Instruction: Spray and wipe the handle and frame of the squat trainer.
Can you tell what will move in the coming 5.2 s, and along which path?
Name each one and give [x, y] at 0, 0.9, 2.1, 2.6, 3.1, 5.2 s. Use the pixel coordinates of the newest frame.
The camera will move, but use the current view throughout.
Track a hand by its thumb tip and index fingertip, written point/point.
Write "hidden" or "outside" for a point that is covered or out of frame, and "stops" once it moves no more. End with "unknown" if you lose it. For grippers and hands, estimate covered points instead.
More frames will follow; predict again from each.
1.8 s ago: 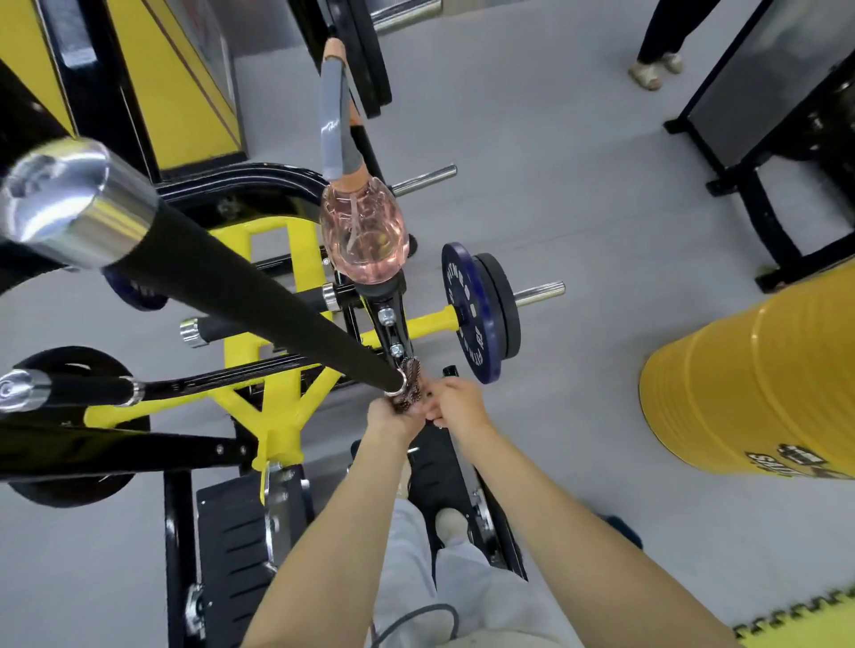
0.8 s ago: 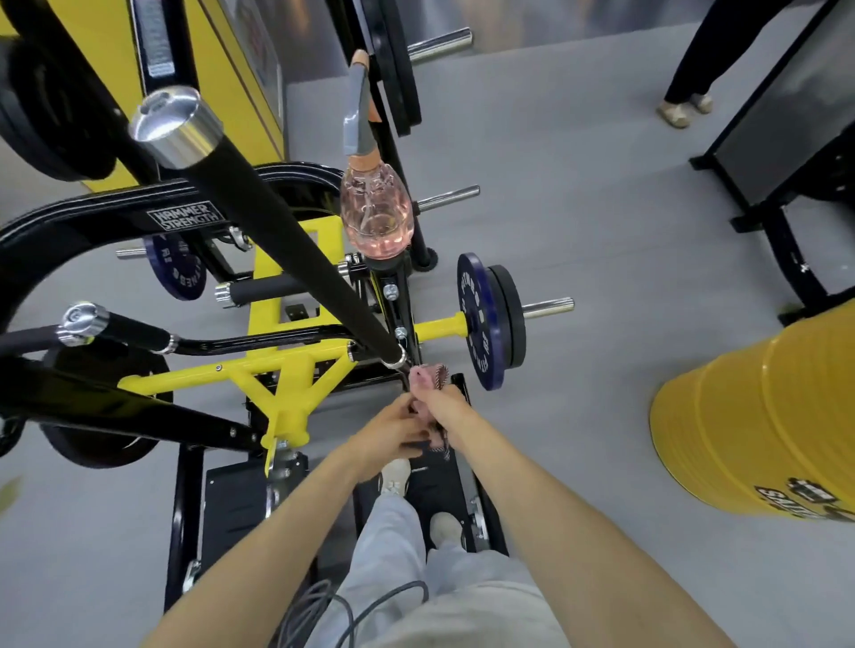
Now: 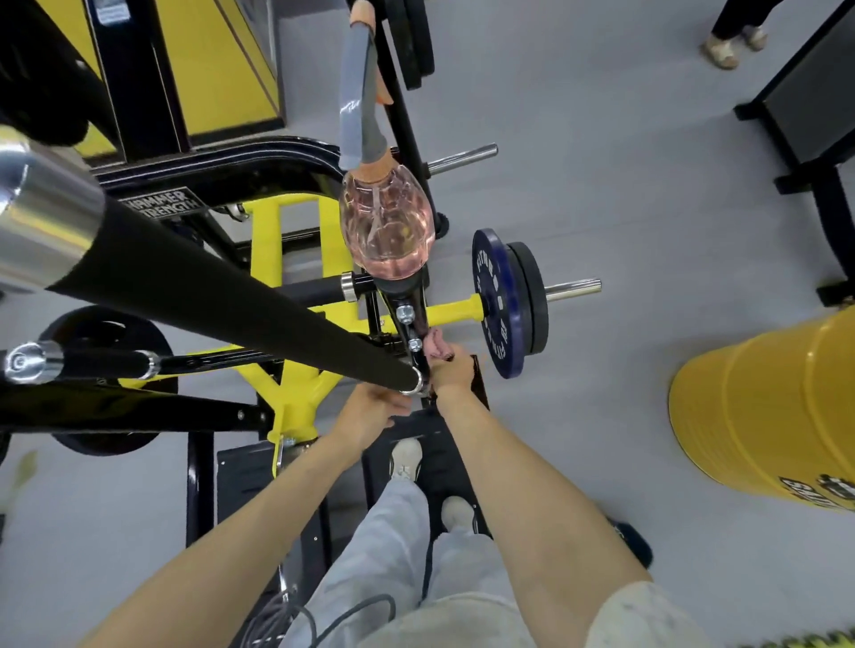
pink spray bottle with grey nozzle: [383, 198] [383, 198] [383, 198] [383, 198] [383, 198] [449, 504]
pink and grey cleaning cloth: [437, 346] [418, 414] [389, 399] [385, 408] [444, 426] [465, 537]
left hand: [384, 407]/[406, 400] [396, 415]/[414, 391] [392, 368]/[403, 365] [378, 381]/[399, 384] [439, 395]/[453, 395] [498, 513]/[487, 440]
right hand: [429, 353]/[426, 354] [438, 385]/[426, 376] [430, 398]/[418, 379] [421, 403]/[417, 377] [455, 372]/[414, 403] [464, 441]/[445, 456]

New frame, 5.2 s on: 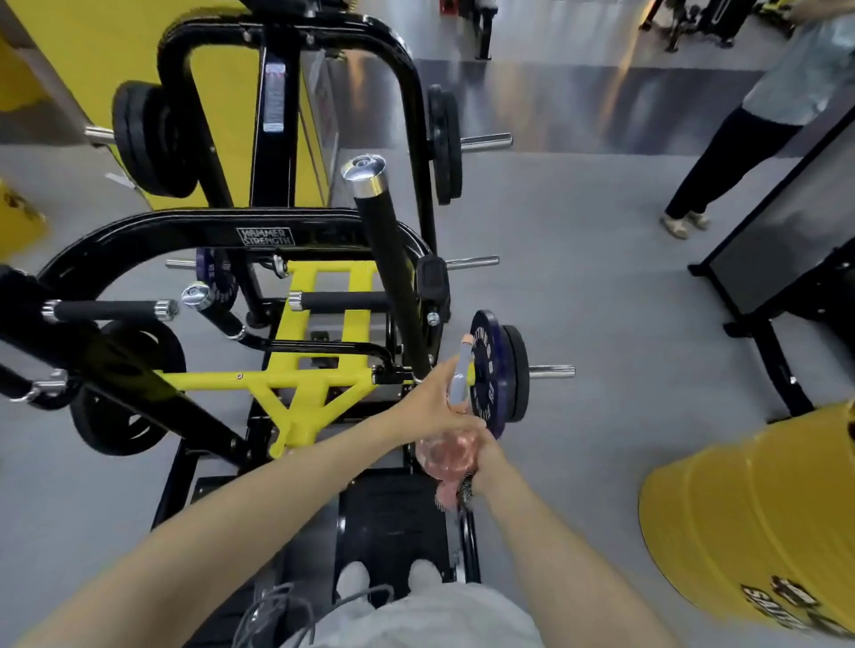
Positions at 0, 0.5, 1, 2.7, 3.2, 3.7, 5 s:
pink spray bottle with grey nozzle: [450, 434] [324, 413] [286, 387] hidden [447, 249] [439, 247] [439, 247]
pink and grey cleaning cloth: [452, 492] [353, 463] [335, 407] hidden [356, 358] [358, 346] [293, 298]
left hand: [486, 421]/[486, 361] [333, 383]/[328, 361] [293, 360]/[290, 345] unknown
right hand: [461, 414]/[444, 429] [331, 413]/[322, 429] [310, 369]/[317, 380] unknown

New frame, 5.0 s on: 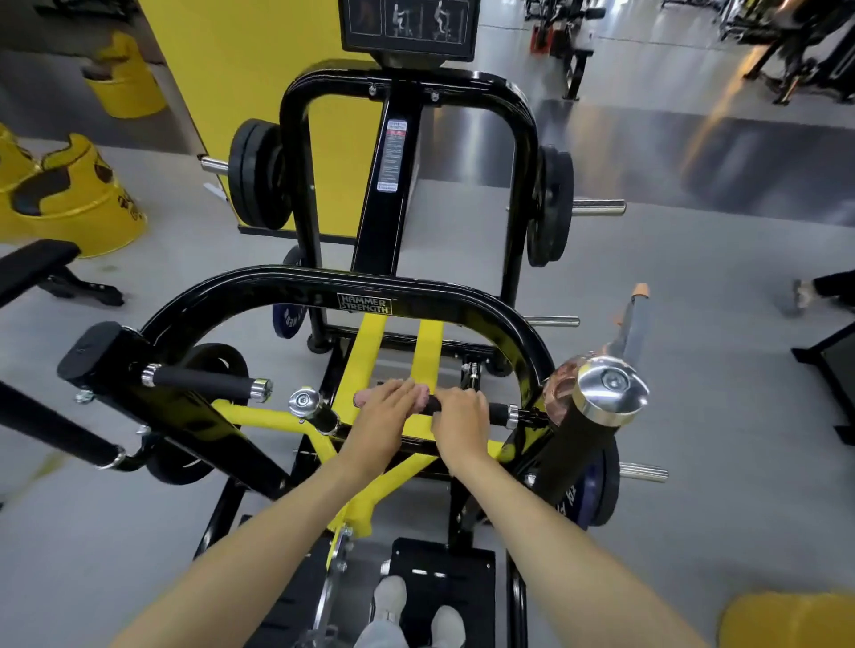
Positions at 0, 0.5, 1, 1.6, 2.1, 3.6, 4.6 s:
pink and grey cleaning cloth: [395, 397] [400, 437] [392, 422] [410, 388] [372, 391] [455, 410] [470, 389]
left hand: [405, 411]/[420, 388] [409, 395]/[421, 398] [387, 384]/[395, 392] [409, 390]/[408, 394] [413, 409]/[421, 398] [438, 420]/[462, 420] [462, 386]/[468, 392]
right hand: [443, 411]/[428, 403] [443, 403]/[439, 398] [455, 403]/[442, 402] [437, 406]/[440, 390] [446, 414]/[469, 385] [500, 449]/[516, 411] [498, 450]/[513, 416]

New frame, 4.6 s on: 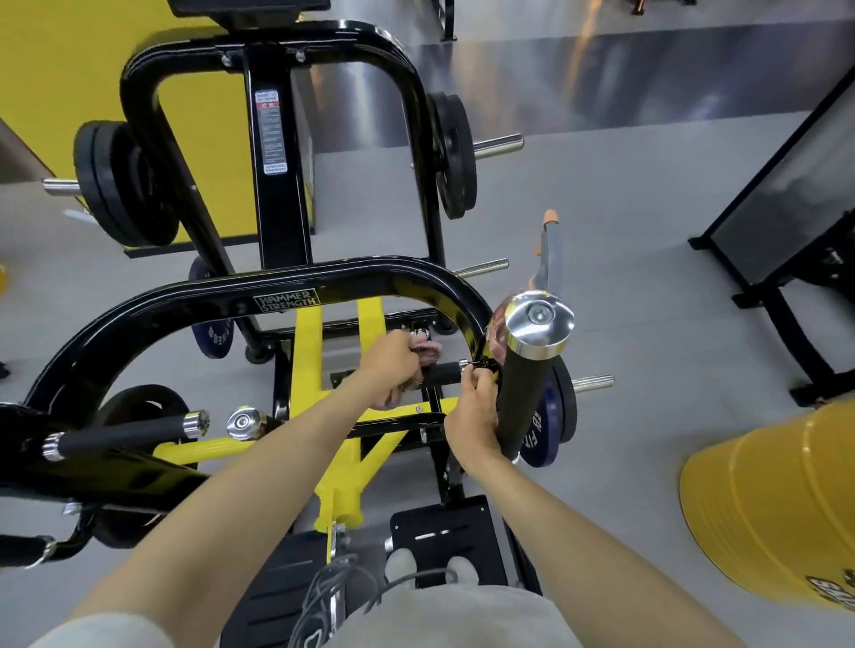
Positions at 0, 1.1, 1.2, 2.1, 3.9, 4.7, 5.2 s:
pink and grey cleaning cloth: [417, 358] [414, 388] [428, 398] [425, 397] [456, 397] [374, 420] [422, 355]
left hand: [409, 357]/[416, 361] [391, 407]/[410, 382] [415, 416]/[432, 398] [418, 400]/[429, 394] [458, 392]/[469, 385] [358, 410]/[354, 384] [412, 370]/[429, 346]
right hand: [458, 408]/[465, 371] [461, 409]/[465, 364] [464, 398]/[462, 368] [452, 383]/[463, 363] [457, 400]/[464, 376] [463, 412]/[471, 363] [458, 409]/[465, 378]

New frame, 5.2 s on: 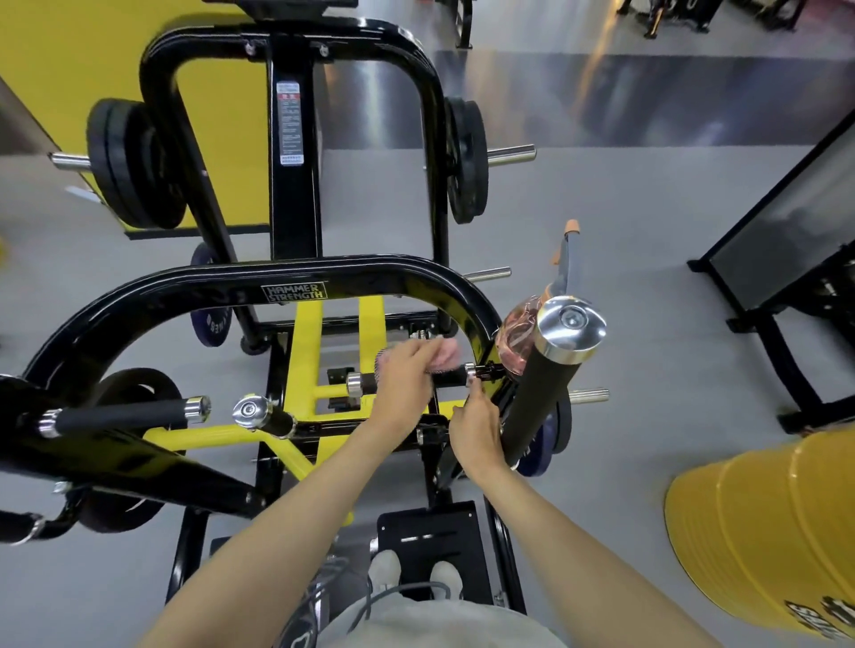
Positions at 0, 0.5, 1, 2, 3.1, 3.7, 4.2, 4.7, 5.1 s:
pink spray bottle with grey nozzle: [526, 323] [526, 323] [526, 323] [526, 323] [526, 323] [526, 323] [500, 338] [473, 353] [346, 438]
pink and grey cleaning cloth: [430, 355] [483, 360] [430, 362] [471, 401] [459, 414] [439, 410] [436, 421] [422, 424] [360, 494]
left hand: [419, 369]/[437, 347] [463, 354]/[466, 360] [449, 411]/[464, 395] [476, 396]/[483, 384] [455, 419]/[471, 406] [445, 361]/[450, 353] unknown
right hand: [462, 411]/[470, 381] [460, 415]/[481, 384] [469, 400]/[460, 388] [472, 386]/[477, 381] [456, 413]/[477, 401] [452, 381]/[437, 393] [452, 376]/[447, 395] [432, 391]/[436, 381] [370, 466]/[356, 452]

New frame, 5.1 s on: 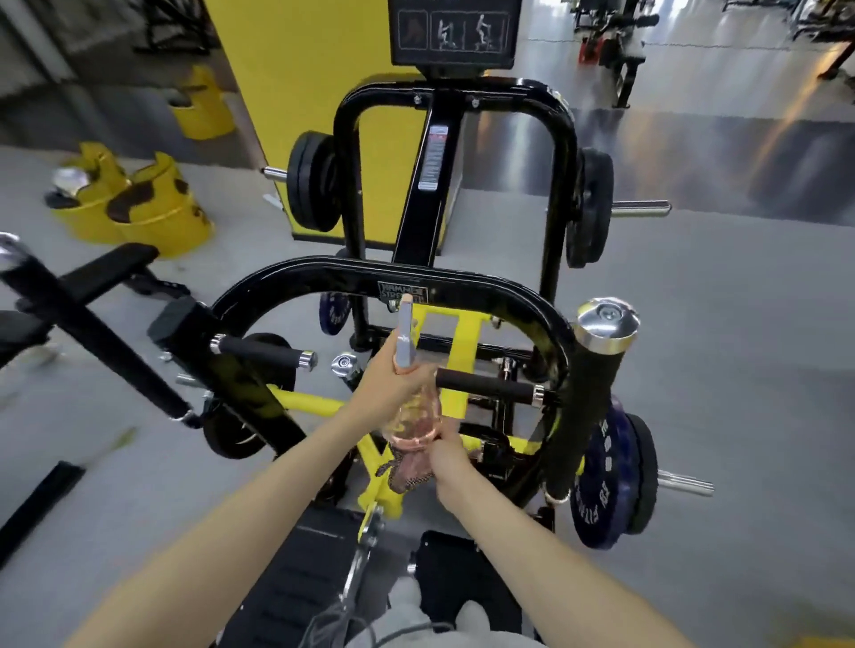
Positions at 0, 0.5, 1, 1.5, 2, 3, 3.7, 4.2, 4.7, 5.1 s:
pink spray bottle with grey nozzle: [410, 398] [337, 467] [316, 493] [359, 507] [385, 511] [541, 358] [584, 355] [614, 353] stops
pink and grey cleaning cloth: [410, 468] [375, 509] [367, 505] [406, 502] [432, 517] [466, 463] [488, 460] [466, 447] [410, 338] [361, 358]
left hand: [432, 369]/[418, 362] [363, 429]/[358, 410] [344, 452]/[332, 445] [380, 469]/[373, 464] [423, 479]/[411, 471] [576, 337]/[572, 314] unknown
right hand: [425, 446]/[416, 432] [364, 456]/[371, 456] [364, 463]/[356, 470] [401, 469]/[400, 467] [439, 474]/[433, 483] [470, 435]/[472, 434] [493, 430]/[503, 427] [483, 421]/[512, 418] [439, 322]/[415, 333] [382, 388]/[371, 373]

